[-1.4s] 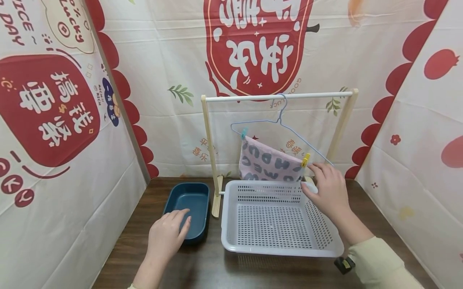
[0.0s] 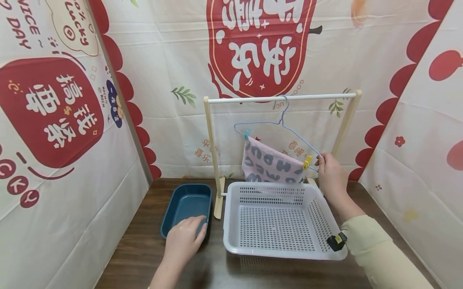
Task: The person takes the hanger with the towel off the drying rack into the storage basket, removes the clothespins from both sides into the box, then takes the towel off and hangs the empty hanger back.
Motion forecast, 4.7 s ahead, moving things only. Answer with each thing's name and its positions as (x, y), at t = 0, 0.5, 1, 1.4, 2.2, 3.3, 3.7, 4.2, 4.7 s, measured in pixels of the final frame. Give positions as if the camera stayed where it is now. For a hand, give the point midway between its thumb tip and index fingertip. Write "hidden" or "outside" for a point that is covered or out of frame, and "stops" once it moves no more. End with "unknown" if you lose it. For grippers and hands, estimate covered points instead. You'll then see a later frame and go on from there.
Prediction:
light blue wire hanger: (281, 126) (278, 122) (278, 117) (281, 113) (287, 112) (314, 121) (303, 152) (300, 167) (293, 173)
pink towel with gray letters: (271, 165) (269, 163) (268, 159) (267, 157) (271, 158) (284, 177) (288, 203) (284, 217) (280, 221)
teal clothespin: (247, 134) (244, 131) (242, 127) (243, 122) (244, 121) (253, 132) (248, 165) (243, 179) (237, 188)
yellow clothespin: (307, 162) (304, 160) (303, 155) (305, 153) (314, 155) (341, 170) (343, 192) (339, 207) (333, 211)
left hand: (214, 221) (217, 219) (220, 214) (221, 211) (220, 209) (221, 209) (225, 213) (231, 215) (238, 213)
right hand: (326, 158) (324, 155) (324, 151) (326, 148) (337, 149) (370, 164) (370, 185) (366, 201) (359, 203)

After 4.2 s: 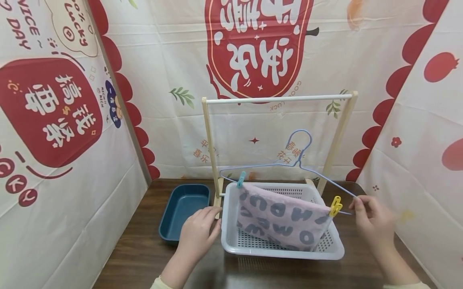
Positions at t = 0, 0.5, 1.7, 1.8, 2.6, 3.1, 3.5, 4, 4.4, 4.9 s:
light blue wire hanger: (297, 167) (290, 173) (284, 177) (284, 178) (284, 179) (285, 179) (284, 179) (283, 176) stops
pink towel with gray letters: (281, 217) (277, 221) (275, 225) stops
teal clothespin: (241, 179) (235, 187) (229, 197) (229, 198) (228, 205) (227, 207) (225, 206) (211, 200) (199, 204) (186, 207)
yellow clothespin: (335, 206) (330, 210) (326, 211) (326, 211) (327, 213) (328, 214) (328, 215) (325, 210) stops
left hand: (228, 214) (236, 212) (237, 200) (236, 200) (237, 206) (234, 205) (229, 204) (214, 199) (202, 198) (198, 200)
right hand: (362, 201) (356, 203) (350, 203) (350, 203) (349, 203) (350, 204) (349, 204) stops

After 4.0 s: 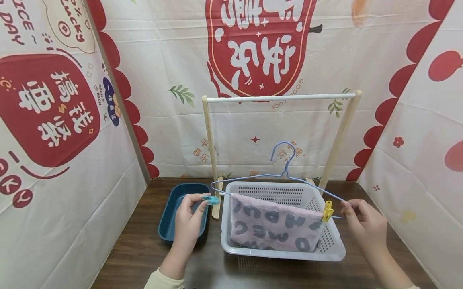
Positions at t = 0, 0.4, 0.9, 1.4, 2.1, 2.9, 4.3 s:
light blue wire hanger: (284, 177) (283, 178) (282, 179) (280, 180) (279, 181) stops
teal clothespin: (211, 201) (199, 205) (186, 208) (182, 212) (185, 220) (193, 225) hidden
left hand: (214, 199) (202, 199) (198, 201) (196, 209) (195, 219) (195, 219) (229, 208)
right hand: (352, 206) (350, 206) (349, 207) (347, 208) stops

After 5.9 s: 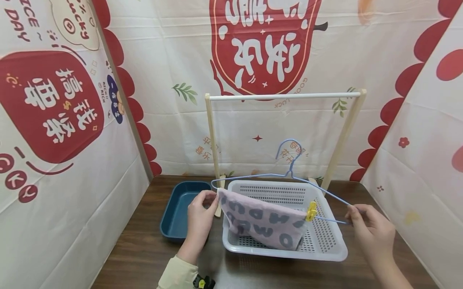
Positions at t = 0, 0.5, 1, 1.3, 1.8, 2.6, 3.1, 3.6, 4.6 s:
light blue wire hanger: (289, 177) (284, 178) (284, 181) (282, 181) (277, 183) (271, 186) (273, 186) (273, 186) (277, 186)
pink towel with gray letters: (263, 221) (264, 224) (269, 225) (278, 229) (243, 217) (245, 220) (246, 220) (247, 221) (274, 233)
yellow clothespin: (311, 211) (307, 212) (307, 214) (306, 215) (303, 216) (305, 217) (304, 220) (304, 223) (282, 212)
left hand: (225, 196) (250, 199) (274, 206) (286, 210) (299, 217) (315, 217) (315, 223) (313, 226) (288, 210)
right hand: (357, 209) (353, 210) (354, 214) (352, 214) (348, 214) (339, 214) (340, 214) (341, 214) (344, 214)

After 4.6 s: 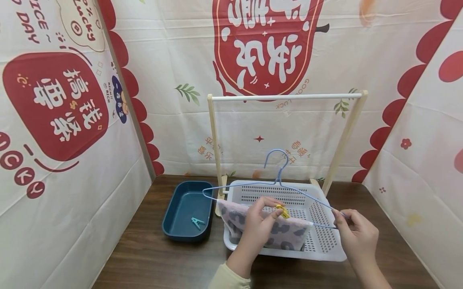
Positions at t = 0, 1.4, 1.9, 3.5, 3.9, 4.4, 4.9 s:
yellow clothespin: (282, 211) (231, 210) (209, 217) (200, 223) stops
left hand: (289, 209) (245, 208) (224, 213) (195, 213) (202, 210) (216, 210) (231, 211)

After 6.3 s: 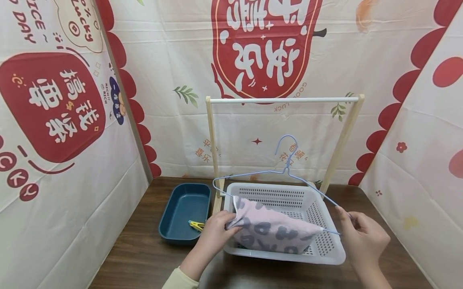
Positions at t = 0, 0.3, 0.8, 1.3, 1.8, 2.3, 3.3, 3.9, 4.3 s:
light blue wire hanger: (286, 173) (288, 173) (292, 170) (289, 173) (289, 173) (292, 170) (321, 154) (347, 146) (334, 144)
pink towel with gray letters: (273, 228) (273, 227) (275, 226) (271, 227) (266, 224) (267, 222) (277, 207) (275, 227) (276, 226)
left hand: (248, 224) (248, 226) (248, 233) (248, 226) (243, 214) (249, 203) (255, 208) (253, 209) (248, 208)
right hand: (351, 214) (352, 213) (353, 213) (351, 213) (353, 214) (356, 213) (375, 209) (393, 207) (381, 200)

